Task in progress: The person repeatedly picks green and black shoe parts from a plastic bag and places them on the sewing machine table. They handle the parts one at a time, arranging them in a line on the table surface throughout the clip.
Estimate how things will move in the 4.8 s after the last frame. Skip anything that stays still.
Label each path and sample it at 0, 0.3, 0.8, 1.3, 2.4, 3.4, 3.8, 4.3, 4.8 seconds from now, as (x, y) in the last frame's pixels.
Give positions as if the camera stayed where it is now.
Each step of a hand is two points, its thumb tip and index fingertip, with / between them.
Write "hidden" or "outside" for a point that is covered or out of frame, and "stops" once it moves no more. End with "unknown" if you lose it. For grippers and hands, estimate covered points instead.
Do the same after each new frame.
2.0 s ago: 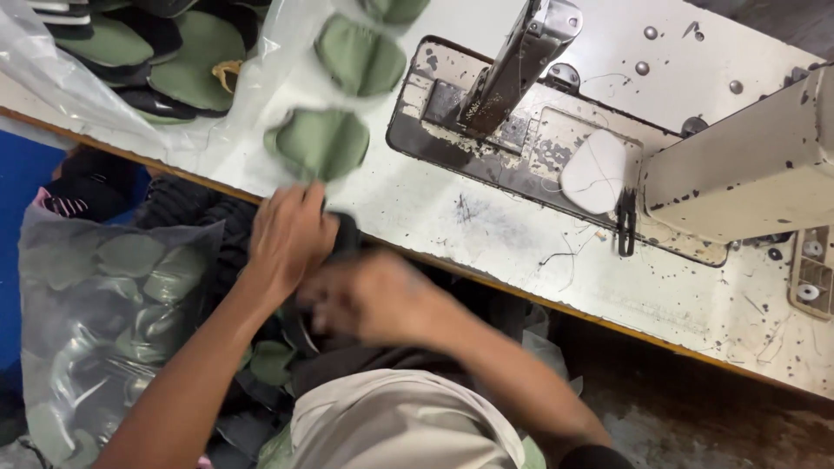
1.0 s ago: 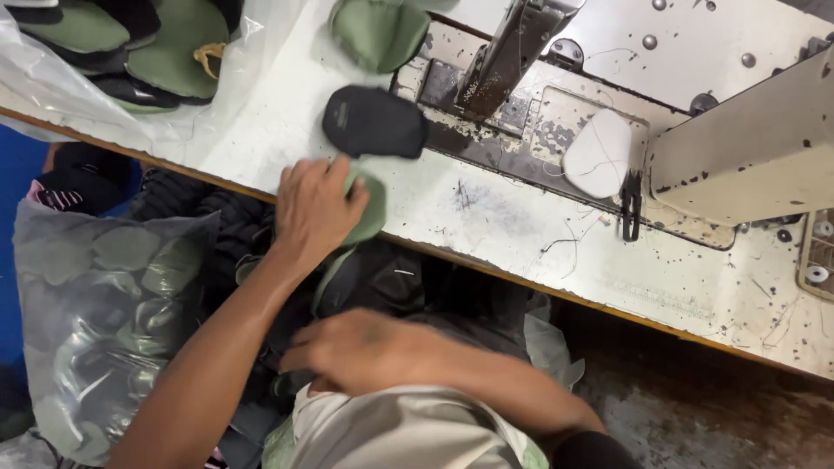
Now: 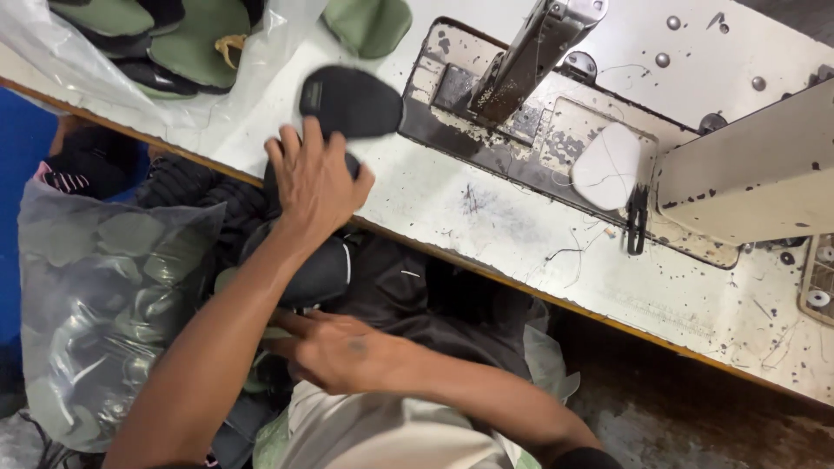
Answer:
stitched chain of green and black shoe parts: (317, 176) (342, 198) (347, 214) (327, 190) (338, 219) (362, 190) (309, 207) (342, 198) (329, 181)
left hand: (364, 170)/(331, 152) (332, 294)/(319, 293) (348, 196)/(324, 166) (334, 247)/(318, 243) (356, 193)/(341, 193) (392, 167)/(364, 143) (289, 286)/(282, 273) (317, 210)/(311, 176) (331, 235)/(315, 236)
right hand: (302, 364)/(272, 340) (340, 178)/(346, 132) (320, 299)/(298, 274) (351, 240)/(337, 211) (316, 379)/(289, 360) (285, 351)/(255, 335) (358, 188)/(348, 137) (306, 283)/(289, 258) (345, 269)/(333, 250)

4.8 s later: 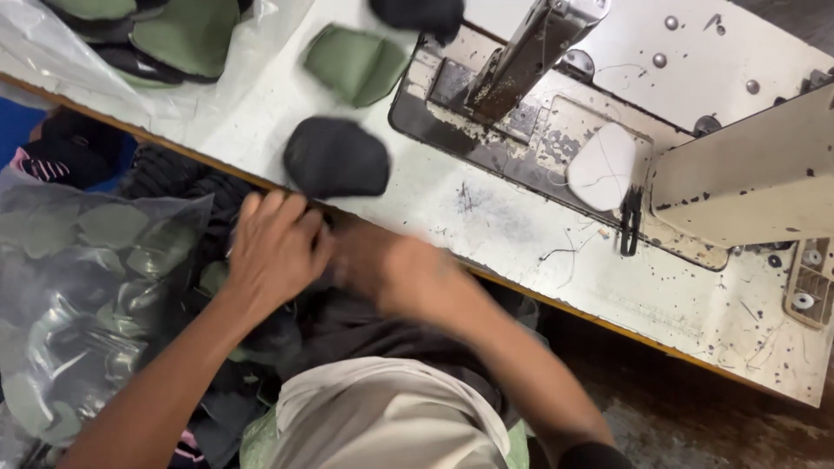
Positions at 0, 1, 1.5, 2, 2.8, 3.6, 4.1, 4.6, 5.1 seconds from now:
stitched chain of green and black shoe parts: (326, 176) (355, 197) (296, 206) (332, 187) (334, 175) (317, 198) (342, 194) (316, 186) (364, 174)
left hand: (327, 232)/(310, 233) (372, 168)/(349, 148) (240, 332)/(230, 323) (370, 170)/(341, 150) (353, 177)/(325, 138) (253, 315)/(239, 294) (360, 162)/(344, 146) (252, 290)/(248, 269) (384, 149)/(357, 133)
right hand: (343, 269)/(331, 249) (297, 374)/(266, 363) (305, 215)/(296, 177) (298, 338)/(268, 324) (275, 339)/(252, 321) (322, 224)/(319, 184) (309, 349)/(282, 323) (309, 194)/(316, 152) (331, 329)/(302, 306)

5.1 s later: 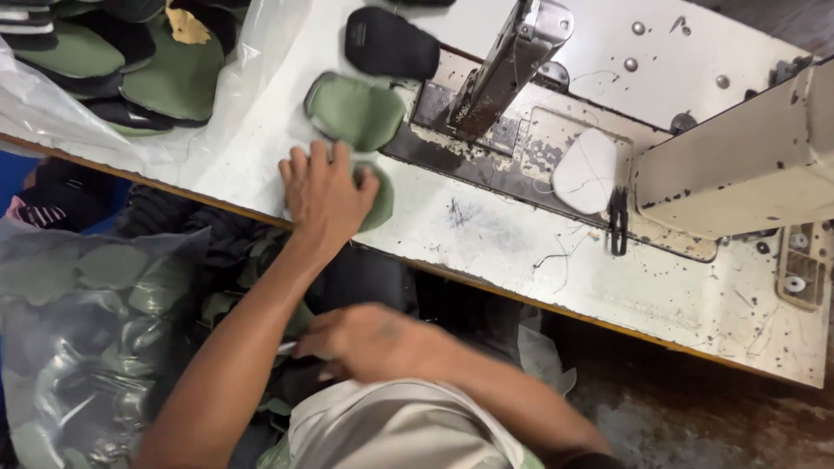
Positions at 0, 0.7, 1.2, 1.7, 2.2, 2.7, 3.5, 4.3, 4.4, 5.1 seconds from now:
stitched chain of green and black shoe parts: (347, 198) (338, 212) (304, 203) (318, 228) (309, 218) (312, 207) (294, 220) (306, 217) (293, 231) (324, 224)
left hand: (364, 174)/(337, 161) (335, 187)/(306, 149) (309, 257)/(294, 253) (325, 206)/(302, 163) (300, 243)/(290, 239) (301, 226)/(280, 200) (267, 314)/(256, 312) (300, 288)/(292, 265) (286, 309)/(277, 287) (333, 187)/(321, 182)
right hand: (325, 352)/(295, 332) (297, 296)/(276, 270) (327, 225)/(324, 193) (262, 324)/(238, 301) (333, 275)/(318, 254) (297, 278)/(283, 246) (289, 219)/(284, 167) (303, 181)/(325, 130) (304, 184)/(314, 121) (312, 363)/(288, 328)

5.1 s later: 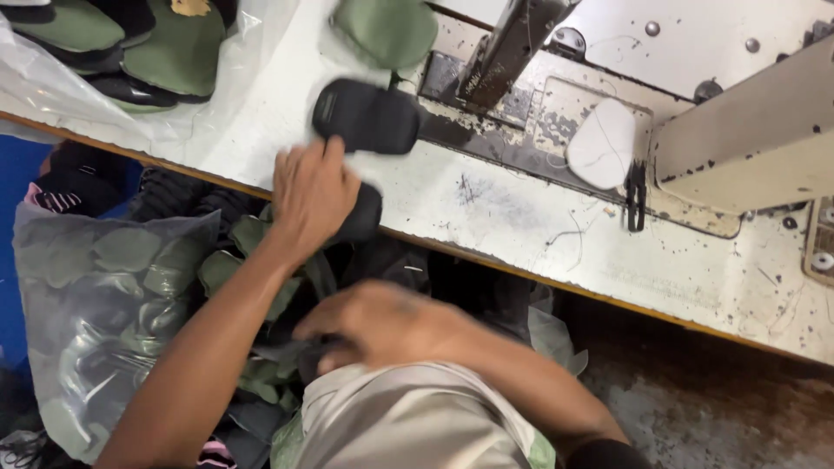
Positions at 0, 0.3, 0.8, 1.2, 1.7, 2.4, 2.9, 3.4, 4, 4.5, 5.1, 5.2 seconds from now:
stitched chain of green and black shoe parts: (336, 208) (315, 222) (326, 222) (321, 204) (337, 203) (320, 174) (335, 174) (361, 163) (332, 203) (346, 210) (316, 185) (302, 198)
left hand: (345, 171)/(332, 165) (289, 279)/(277, 279) (401, 131)/(366, 97) (306, 268)/(293, 258) (416, 129)/(381, 79) (335, 187)/(320, 168) (342, 185)/(335, 169) (378, 129)/(350, 94) (305, 245)/(295, 238) (390, 120)/(387, 83) (310, 246)/(299, 242) (297, 253)/(284, 247)
right hand: (323, 349)/(299, 313) (317, 155)/(328, 105) (287, 327)/(268, 299) (338, 113)/(356, 71) (287, 308)/(265, 278) (304, 184)/(305, 154) (353, 265)/(326, 239) (292, 231)/(286, 218) (320, 141)/(335, 79) (301, 288)/(273, 263) (347, 98)/(357, 56) (338, 122)/(345, 82)

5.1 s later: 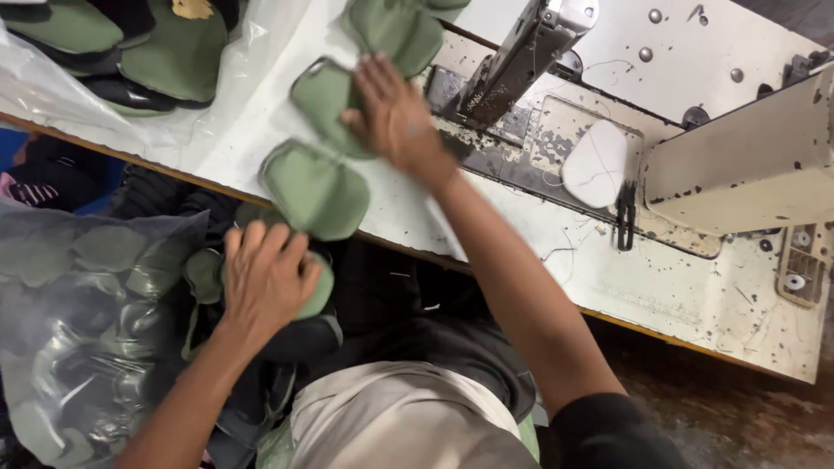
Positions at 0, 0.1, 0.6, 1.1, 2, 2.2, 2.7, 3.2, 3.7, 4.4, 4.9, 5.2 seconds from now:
stitched chain of green and black shoe parts: (315, 193) (302, 205) (324, 184) (341, 184) (339, 185) (340, 185) (337, 185) (358, 128) (365, 168) (302, 218) (314, 206) (335, 224)
black thread snips: (625, 216) (625, 216) (625, 216) (630, 208) (382, 148) (386, 146) (383, 123) (387, 175) (344, 273) (599, 181) stops
left hand: (308, 253)/(296, 249) (296, 260)/(283, 254) (422, 99)/(395, 52) (406, 103)/(398, 60) (365, 179)/(371, 103) (365, 184)/(369, 105) (364, 190)/(339, 118) (105, 294)/(78, 263) (416, 124)/(368, 126) (298, 264)/(282, 270) (308, 247)/(306, 220) (388, 141)/(340, 100)
right hand: (348, 108)/(360, 68) (338, 131)/(346, 93) (342, 207)/(339, 181) (618, 226)/(648, 210) (390, 162)/(391, 136) (379, 154)/(384, 137) (379, 134)/(386, 99) (390, 192)/(374, 171) (368, 273)/(347, 237) (382, 161)/(391, 121) (303, 264)/(300, 231) (299, 325)/(284, 291)

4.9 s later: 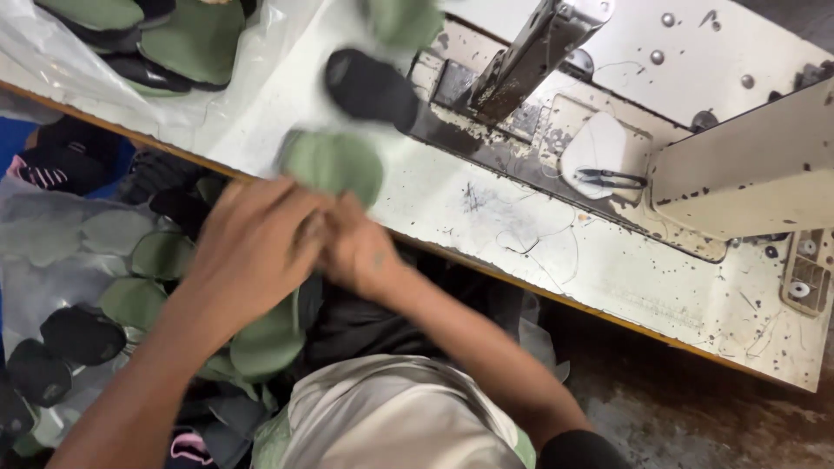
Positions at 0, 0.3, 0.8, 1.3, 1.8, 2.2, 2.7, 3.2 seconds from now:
stitched chain of green and black shoe parts: (326, 189) (345, 209) (364, 198) (363, 212) (362, 205) (373, 200) (366, 215) (324, 269)
left hand: (318, 229)/(318, 202) (403, 127)/(356, 83) (376, 272)/(359, 246) (400, 183)/(371, 157) (403, 168)/(385, 109) (383, 226)/(381, 186) (320, 243)/(350, 175) (275, 281)/(287, 218)
right hand: (311, 247)/(310, 214) (305, 308)/(291, 273) (378, 139)/(391, 92) (361, 221)/(367, 185) (363, 302)/(347, 261) (350, 101)/(376, 43) (376, 160)/(375, 142) (402, 249)/(409, 220)

